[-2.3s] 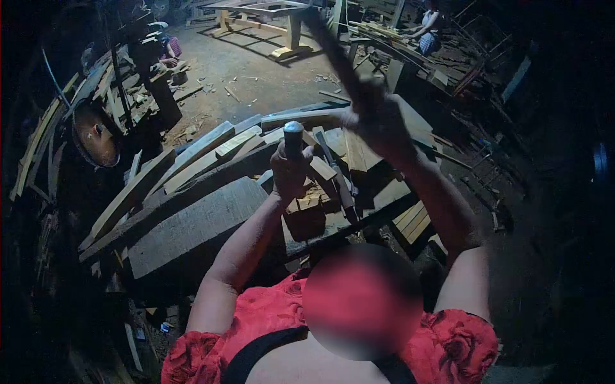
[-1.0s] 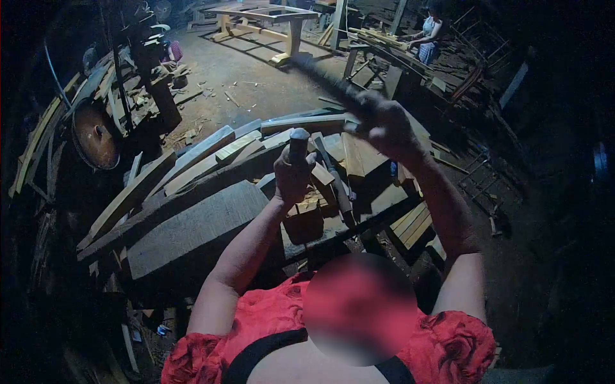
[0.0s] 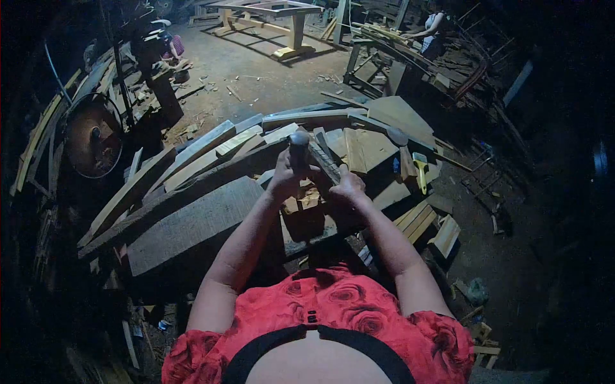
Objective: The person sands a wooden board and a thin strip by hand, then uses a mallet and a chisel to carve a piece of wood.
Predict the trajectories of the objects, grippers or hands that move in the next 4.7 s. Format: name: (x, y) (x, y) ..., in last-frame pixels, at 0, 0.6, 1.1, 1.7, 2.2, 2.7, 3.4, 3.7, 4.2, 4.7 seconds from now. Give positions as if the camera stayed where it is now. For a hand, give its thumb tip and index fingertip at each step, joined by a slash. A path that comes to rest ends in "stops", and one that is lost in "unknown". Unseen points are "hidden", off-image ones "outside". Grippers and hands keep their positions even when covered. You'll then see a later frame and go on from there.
wooden-handled chisel: (298, 161) (327, 164) (304, 156) (260, 156) (283, 156) (292, 152) (278, 154) (271, 158) (301, 160) (305, 160)
wooden stick mallet: (329, 165) (372, 136) (380, 139) (347, 174) (341, 91) (305, 126) (331, 165) (321, 180) (327, 188) (374, 114)
left hand: (316, 170)/(311, 158) (340, 179)/(342, 159) (319, 163)/(315, 156) (290, 163)/(278, 147) (300, 153)/(293, 150) (306, 155)/(299, 142) (299, 163)/(293, 156) (295, 152)/(288, 148) (323, 160)/(313, 151) (323, 164)/(317, 153)
right hand: (330, 190)/(342, 174) (387, 162)/(387, 139) (373, 174)/(379, 159) (353, 200)/(361, 187) (323, 135)/(329, 98) (336, 142)/(336, 120) (331, 190)/(336, 181) (320, 206)/(331, 194) (319, 206)/(330, 194) (352, 147)/(361, 139)

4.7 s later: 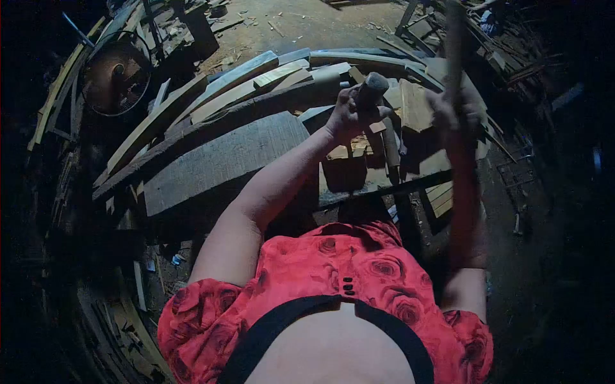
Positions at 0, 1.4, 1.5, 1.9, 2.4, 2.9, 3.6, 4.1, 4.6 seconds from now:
wooden-handled chisel: (363, 104) (376, 103) (377, 101) (373, 101) (323, 108) (321, 94) (335, 92) (338, 86) (339, 86)
wooden stick mallet: (455, 72) (450, 63) (475, 71) (403, 116) (376, 121) (373, 120) (372, 123) (373, 54) outside
left hand: (385, 113)/(378, 99) (399, 113)/(397, 99) (398, 116)/(396, 102) (395, 111)/(388, 101) (347, 95)/(339, 103) (355, 100)/(348, 95) (360, 95)/(353, 94) (359, 94)/(350, 82) (361, 92)/(351, 79)
right hand: (424, 102)/(433, 95) (441, 118)/(450, 89) (438, 117)/(451, 95) (389, 137)/(397, 131) (364, 147)/(378, 141) (364, 146)/(377, 139) (368, 146)/(376, 136) (403, 90)/(413, 61) (407, 38)/(423, 19)

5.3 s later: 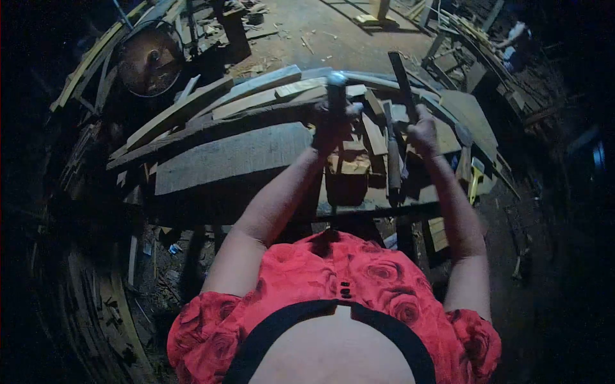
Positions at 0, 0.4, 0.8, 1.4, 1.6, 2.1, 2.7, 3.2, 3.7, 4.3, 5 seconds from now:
wooden-handled chisel: (337, 106) (315, 111) (334, 115) (347, 117) (350, 120) (355, 117) (334, 132) (247, 138) (250, 142) (299, 114) (350, 108)
wooden stick mallet: (406, 91) (385, 125) (385, 124) (383, 126) (399, 81) (460, 33) (392, 96) (340, 155) (332, 139) (396, 149) (396, 120)
left hand: (359, 109)/(357, 111) (323, 92)/(323, 103) (353, 107)/(347, 111) (372, 113)/(357, 117) (368, 117)/(355, 111) (373, 118)/(361, 109) (357, 126)/(349, 119) (231, 118)/(233, 128) (228, 123)/(234, 132) (306, 98)/(302, 102) (369, 112)/(362, 109)
right hand: (396, 126)/(400, 116) (379, 150)/(392, 146) (378, 152)/(393, 147) (380, 152)/(393, 145) (394, 123)/(399, 110) (426, 74)/(433, 41) (397, 144)/(399, 127) (358, 181)/(361, 163) (348, 165)/(351, 147) (380, 175)/(385, 167) (398, 151)/(402, 139)

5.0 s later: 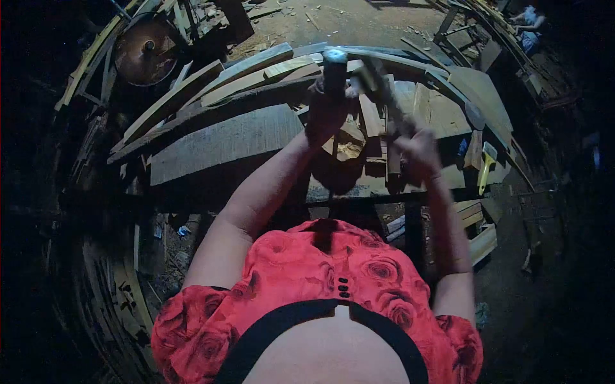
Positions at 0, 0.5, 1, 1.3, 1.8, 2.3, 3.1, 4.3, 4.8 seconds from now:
wooden-handled chisel: (333, 86) (356, 95) (346, 92) (343, 90) (292, 100) (303, 88) (350, 97) (338, 102) (315, 95)
wooden stick mallet: (387, 99) (403, 70) (424, 28) (432, 20) (358, 125) (360, 124) (382, 68) (385, 91) (358, 122)
left hand: (355, 91)/(347, 87) (373, 99)/(365, 85) (366, 97)/(359, 81) (363, 98)/(356, 79) (312, 88)/(307, 95) (322, 81)/(318, 83) (362, 103)/(365, 78) (358, 103)/(355, 85) (337, 90)/(331, 92)
right hand: (390, 135)/(396, 121) (410, 58)/(420, 25) (402, 62)/(416, 38) (409, 75)/(426, 64) (349, 159)/(355, 148) (350, 161)/(354, 146) (418, 98)/(432, 68) (386, 133)/(389, 112) (356, 152)/(367, 131)

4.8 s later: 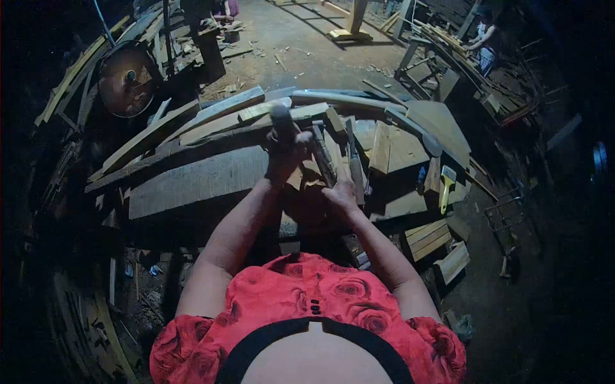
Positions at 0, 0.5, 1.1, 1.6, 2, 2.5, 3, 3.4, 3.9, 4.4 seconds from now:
wooden-handled chisel: (288, 137) (261, 132) (308, 138) (321, 142) (317, 141) (316, 143) (261, 140) (304, 136) (327, 140) (329, 144)
wooden stick mallet: (325, 160) (329, 158) (332, 167) (357, 102) (375, 77) (338, 108) (341, 176) (368, 185) (452, 114) (388, 121)
left hand: (307, 133)/(302, 135) (277, 120)/(272, 129) (326, 141)/(320, 133) (334, 146)/(333, 131) (336, 142)/(332, 125) (333, 145)/(329, 128) (271, 122)/(272, 127) (325, 139)/(320, 136) (340, 150)/(341, 132) (307, 150)/(307, 129)
right hand: (323, 188)/(333, 168) (323, 188)/(332, 171) (328, 185)/(336, 172) (377, 136)/(378, 111) (380, 132)/(388, 109) (359, 141)/(369, 117) (330, 202)/(338, 195) (354, 208)/(361, 204) (405, 149)/(422, 129) (386, 152)/(391, 133)

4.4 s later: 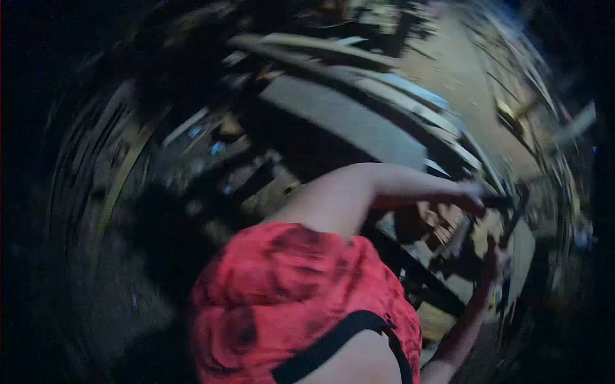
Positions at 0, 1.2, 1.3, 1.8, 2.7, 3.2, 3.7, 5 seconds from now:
wooden-handled chisel: (478, 202) (480, 202) (481, 200) (481, 201) (456, 163) (473, 194) (479, 210) (438, 160)
wooden stick mallet: (512, 223) (543, 223) (566, 236) (517, 216) (479, 231) (478, 231) (477, 234) (470, 221)
left hand: (461, 190)/(473, 175) (479, 216)/(488, 211) (479, 216)/(487, 210) (478, 217)/(486, 209) (473, 169)/(470, 165) (485, 212)/(481, 204) (481, 232)/(485, 220) (449, 135)/(444, 147)
right hand: (493, 241)/(506, 232) (516, 236)/(522, 233) (526, 245)/(530, 241) (506, 244)/(518, 231) (458, 239)/(462, 240) (457, 240)/(462, 240) (464, 242)/(468, 240) (459, 240)/(476, 234)

